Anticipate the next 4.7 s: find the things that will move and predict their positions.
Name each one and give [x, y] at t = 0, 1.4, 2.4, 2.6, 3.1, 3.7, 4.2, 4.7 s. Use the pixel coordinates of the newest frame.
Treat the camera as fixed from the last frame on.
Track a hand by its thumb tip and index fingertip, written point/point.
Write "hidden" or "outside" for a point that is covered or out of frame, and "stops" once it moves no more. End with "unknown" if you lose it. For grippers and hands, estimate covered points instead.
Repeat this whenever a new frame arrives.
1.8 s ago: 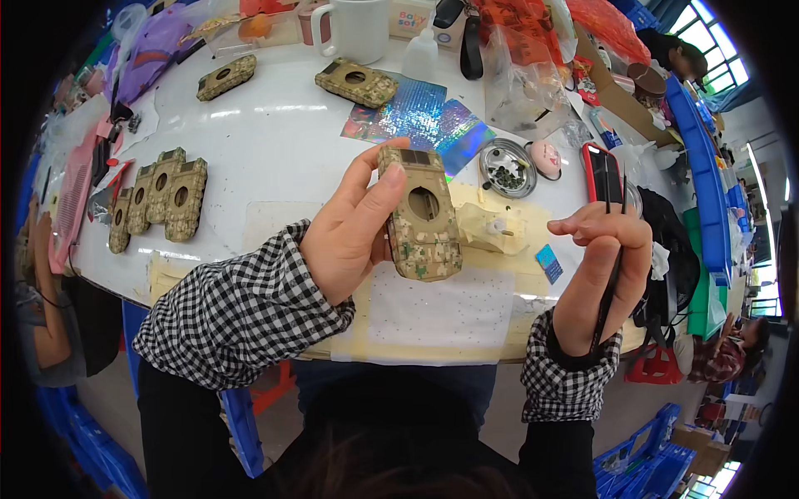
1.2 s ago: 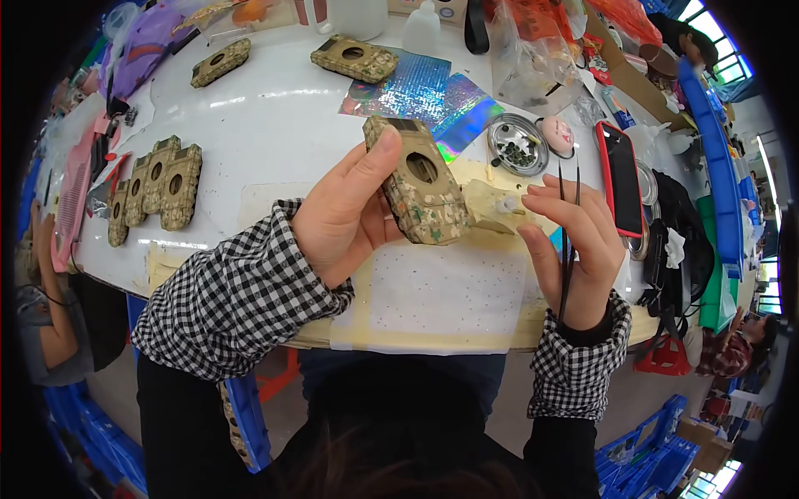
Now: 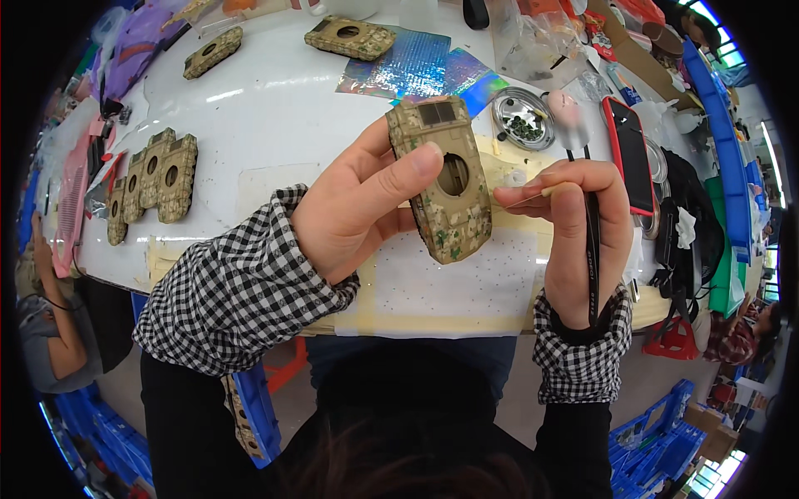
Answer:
camouflage toy tank hull: [442, 178] [443, 179] [427, 158] [424, 154] [422, 148] [247, 156] [230, 171] [230, 171]
black tweezers: [592, 237] hidden [594, 219] [572, 219] [591, 226] [607, 246] [605, 247] [612, 233]
pair of camouflage toy tank hulls: [166, 175] [166, 175] [166, 175] [166, 175] [166, 175] [166, 175] [166, 175] [194, 182]
thin wooden toothpick: [531, 197] hidden [548, 172] [533, 170] hidden hidden hidden hidden
left hand: [429, 136]/[450, 123] [433, 137]/[451, 125] [379, 102]/[446, 120] [371, 102]/[439, 121] [369, 96]/[436, 115] [232, 137]/[225, 112] [206, 159]/[182, 137] [228, 167]/[186, 160]

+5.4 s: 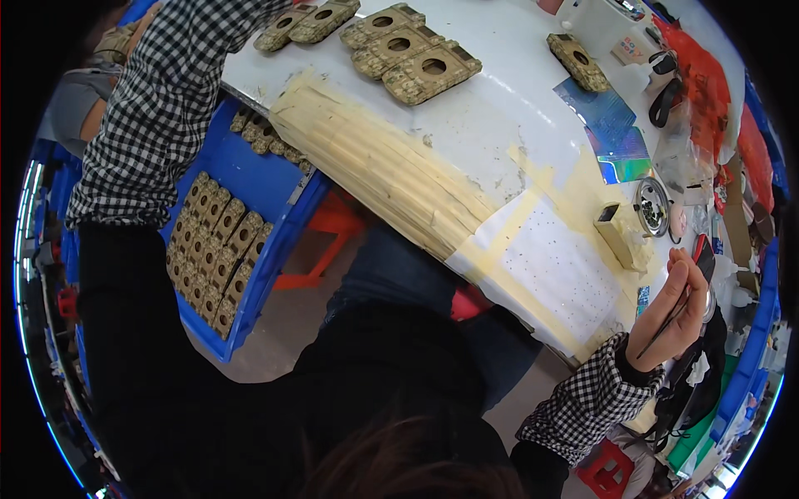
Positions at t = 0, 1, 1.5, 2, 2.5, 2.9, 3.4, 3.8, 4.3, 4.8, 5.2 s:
camouflage toy tank hull: [432, 72] [430, 75] [229, 148] [280, 190] stops
black tweezers: [667, 318] [662, 315] [668, 333] [673, 319] [674, 322] [672, 323] [668, 334] [667, 320] stops
pair of camouflage toy tank hulls: [391, 37] [410, 36] [206, 123] [256, 173] [259, 181] stops
three camouflage toy tank hulls: [227, 225] [227, 225] [227, 225] [227, 225] [227, 225] [230, 228] [205, 192] [419, 63] [502, 55] [498, 48] [498, 48]
left hand: outside [422, 67]/[388, 46] [220, 147]/[197, 150] [284, 194]/[259, 180] [250, 238]/[234, 221] [259, 250]/[241, 238] [210, 208]/[192, 210] [380, 81]/[402, 49] [479, 35]/[508, 40] outside outside
right hand: [680, 264]/[680, 255] [675, 265]/[672, 259] [688, 282]/[682, 270] [687, 273]/[682, 261] [688, 273]/[682, 262] [686, 273]/[680, 263] [683, 282]/[676, 271] [680, 271]/[672, 265] [679, 276]/[673, 271] [674, 274]/[670, 267] [673, 272]/[669, 267]

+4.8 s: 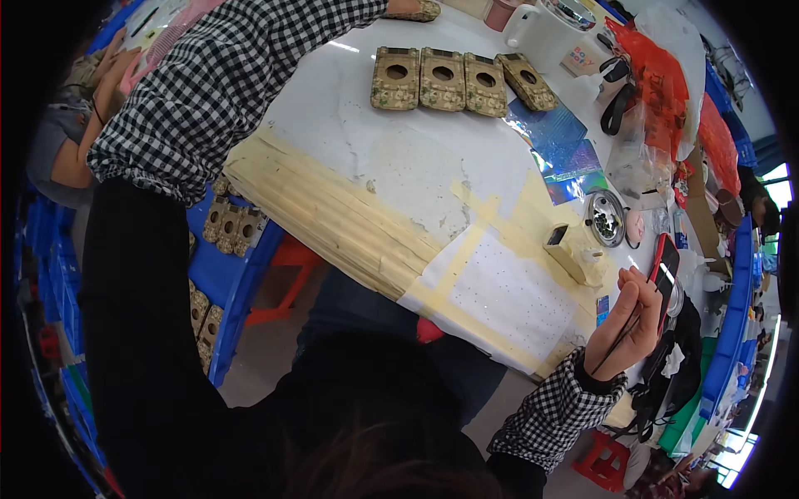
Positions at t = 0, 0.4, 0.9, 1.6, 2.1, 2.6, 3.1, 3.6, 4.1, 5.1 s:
black tweezers: [622, 332] [623, 331] [619, 335] [627, 350] [630, 341] [625, 332] [621, 336] [618, 327] stops
camouflage toy tank hull: [416, 10] [413, 12] [437, 11] [516, 151] stops
three camouflage toy tank hulls: hidden hidden hidden hidden [176, 241] [173, 244] [144, 218] outside [419, 22] [440, 22]
left hand: [412, 12]/outside [407, 10]/outside [409, 29]/outside [318, 83]/[343, 35] [184, 252]/[173, 239] [182, 251]/[167, 238] [148, 229]/[138, 226] [330, 9]/outside [383, 22]/[402, 17] outside
right hand: [632, 285]/[627, 278] [630, 284]/[626, 278] [627, 285]/[625, 278] [643, 303]/[639, 291] [645, 294]/[639, 277] [636, 285]/[628, 275] [632, 287]/[623, 279] [623, 282]/[617, 277] [614, 294]/[615, 288] [611, 291]/[616, 286]

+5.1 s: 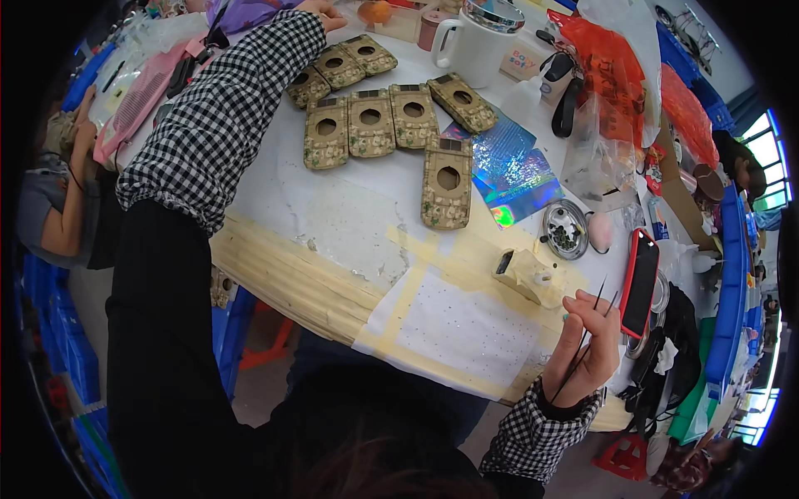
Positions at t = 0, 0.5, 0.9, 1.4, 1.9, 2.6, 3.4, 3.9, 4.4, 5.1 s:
black tweezers: [581, 349] [593, 357] [471, 482] [642, 350] [601, 135] [569, 115] [572, 118] [679, 369] [627, 422] [625, 408]
camouflage toy tank hull: [447, 183] [447, 183] [447, 183] [447, 183] [447, 183] [447, 183] [447, 183] [447, 183] [455, 183] [492, 136]
small clear plastic cup: hidden [417, 106] [471, 370] [657, 299] [583, 128] [559, 123] [560, 125] [561, 133] stops
left hand: [338, 20]/[330, 18] [348, 127]/[375, 112] [400, 398]/[449, 396] [404, 366]/[434, 342] [388, 260]/[400, 254] [392, 265]/[404, 260] [392, 259]/[403, 253] [405, 224]/[396, 210] [480, 180]/[428, 153] [514, 145]/[485, 94]
right hand: [568, 310]/[573, 304] [610, 400]/[598, 298] [469, 422]/[486, 402] [640, 320]/[647, 315] [582, 140]/[590, 139] [562, 126]/[570, 119] [567, 131]/[576, 116] [723, 407]/[673, 303] [654, 466]/[630, 375] [656, 444]/[618, 364]

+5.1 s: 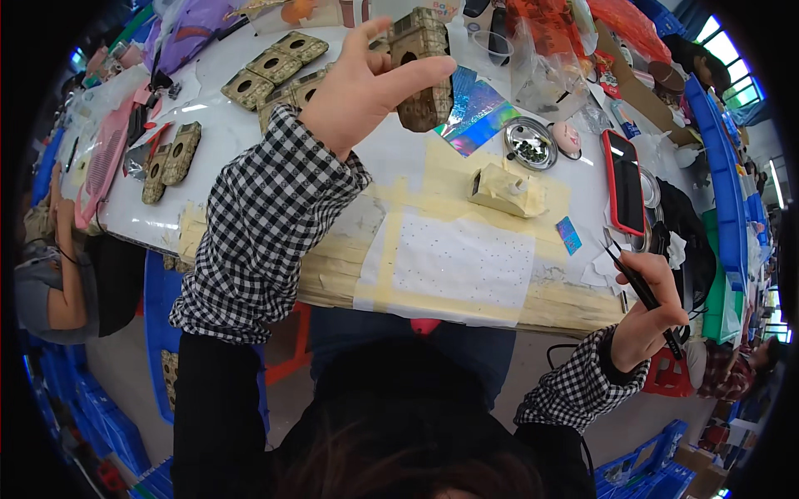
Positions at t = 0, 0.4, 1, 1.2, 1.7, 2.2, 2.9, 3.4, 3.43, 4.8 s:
black tweezers: [645, 296] [580, 96] [756, 217] [770, 237] hidden hidden hidden hidden hidden [729, 328]
camouflage toy tank hull: [421, 70] [420, 101] [406, 95] [407, 89] [404, 90] [400, 94] [398, 97] [399, 99] [400, 99] [354, 99]
small clear plastic cup: [489, 52] [489, 52] [642, 57] [757, 217] hidden hidden hidden hidden hidden [731, 327]
left hand: [440, 69]/[408, 41] [436, 87]/[437, 89] [423, 78]/[423, 86] [414, 70]/[419, 77] [396, 65]/[406, 71] [396, 71]/[402, 78] [398, 72]/[397, 85] [398, 74]/[398, 85] [398, 74]/[398, 85] [342, 76]/[361, 87]
right hand: [690, 321]/[624, 256] [566, 78]/[563, 78] [657, 76]/[659, 71] [762, 228]/[764, 228] unknown

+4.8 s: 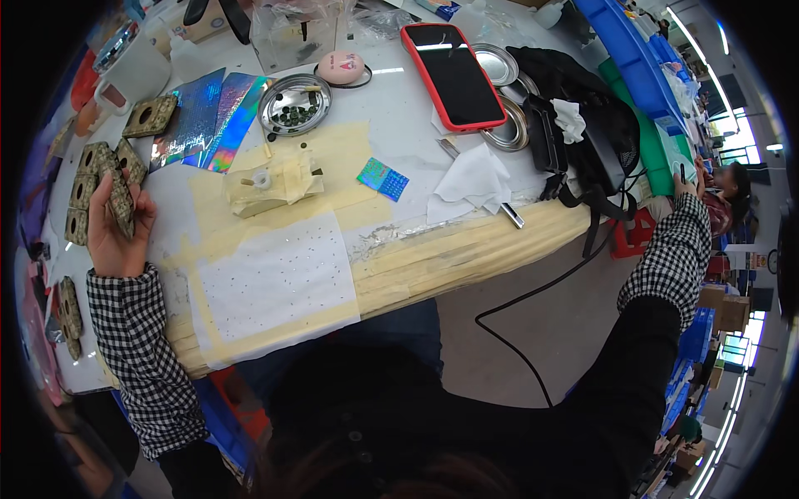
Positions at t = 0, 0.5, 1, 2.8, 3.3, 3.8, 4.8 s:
black tweezers: [682, 173] hidden hidden [697, 186] hidden hidden [309, 189]
camouflage toy tank hull: [119, 197] [120, 194] [116, 202] [118, 205] [133, 200] [155, 204] [193, 189]
small clear plastic cup: [683, 172] [701, 182] [713, 223] hidden hidden hidden hidden
left hand: [108, 179]/[130, 170] [107, 176]/[130, 168] [101, 184]/[126, 170] [106, 192]/[130, 173] [122, 188]/[146, 182] [133, 188]/[171, 171] [152, 186]/[184, 148]
right hand: [676, 172]/[683, 183] [699, 178]/[706, 186] [724, 190]/[730, 199] [693, 188]/[697, 193] unknown

